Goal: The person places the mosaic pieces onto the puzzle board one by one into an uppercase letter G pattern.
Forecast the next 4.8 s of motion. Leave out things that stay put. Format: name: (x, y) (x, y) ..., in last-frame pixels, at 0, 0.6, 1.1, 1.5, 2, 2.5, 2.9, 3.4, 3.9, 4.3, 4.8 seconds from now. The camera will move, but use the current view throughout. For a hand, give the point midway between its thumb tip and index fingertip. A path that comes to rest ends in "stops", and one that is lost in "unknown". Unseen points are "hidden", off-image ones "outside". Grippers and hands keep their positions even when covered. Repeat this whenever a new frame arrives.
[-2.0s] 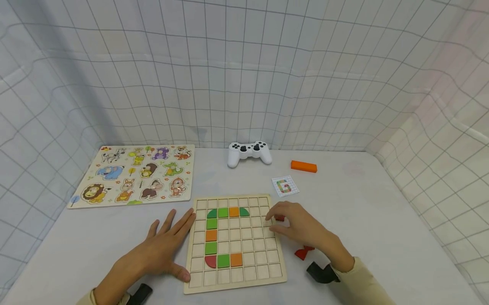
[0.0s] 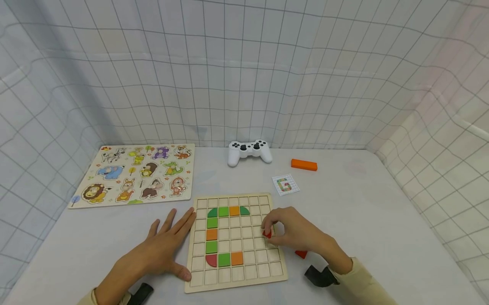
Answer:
red quarter-circle mosaic piece: (267, 233) (253, 252) (251, 255) stops
right hand: (259, 238) (242, 260) (239, 262) (238, 262) (237, 260) (242, 256) (262, 246) (289, 233) (299, 234) stops

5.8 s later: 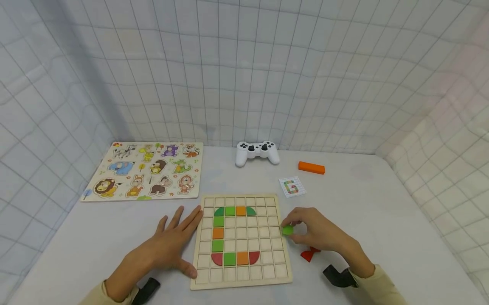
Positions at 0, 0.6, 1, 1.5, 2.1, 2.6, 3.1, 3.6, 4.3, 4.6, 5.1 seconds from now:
green square mosaic piece: (287, 230) (264, 236) (257, 243) stops
right hand: (279, 232) (255, 239) (246, 245) (246, 247) (245, 249) (245, 248) (255, 244) (282, 246) (301, 249) (302, 248) (303, 245)

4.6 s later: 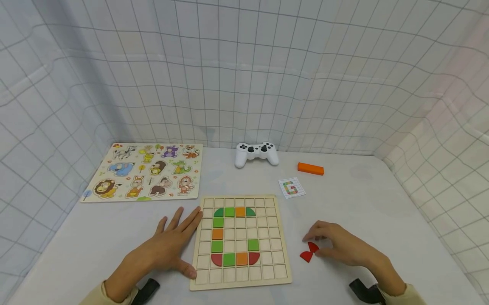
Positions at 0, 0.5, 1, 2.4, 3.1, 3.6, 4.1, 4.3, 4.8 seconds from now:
red quarter-circle mosaic piece: (313, 247) (313, 242) (305, 236) (259, 229) (252, 232) stops
right hand: (301, 249) (303, 246) (295, 240) (248, 231) (242, 235) (242, 234) (250, 234) (261, 239) (287, 251)

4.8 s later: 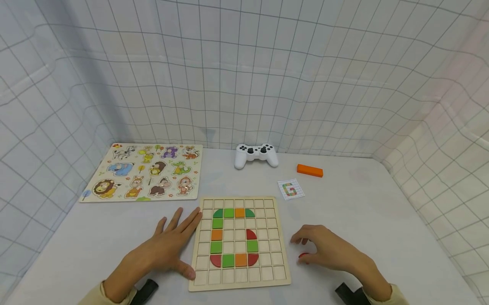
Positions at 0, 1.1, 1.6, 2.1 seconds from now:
red quarter-circle mosaic piece: (303, 255) (302, 246) (281, 230) hidden
right hand: (286, 252) (292, 249) (270, 235) unknown

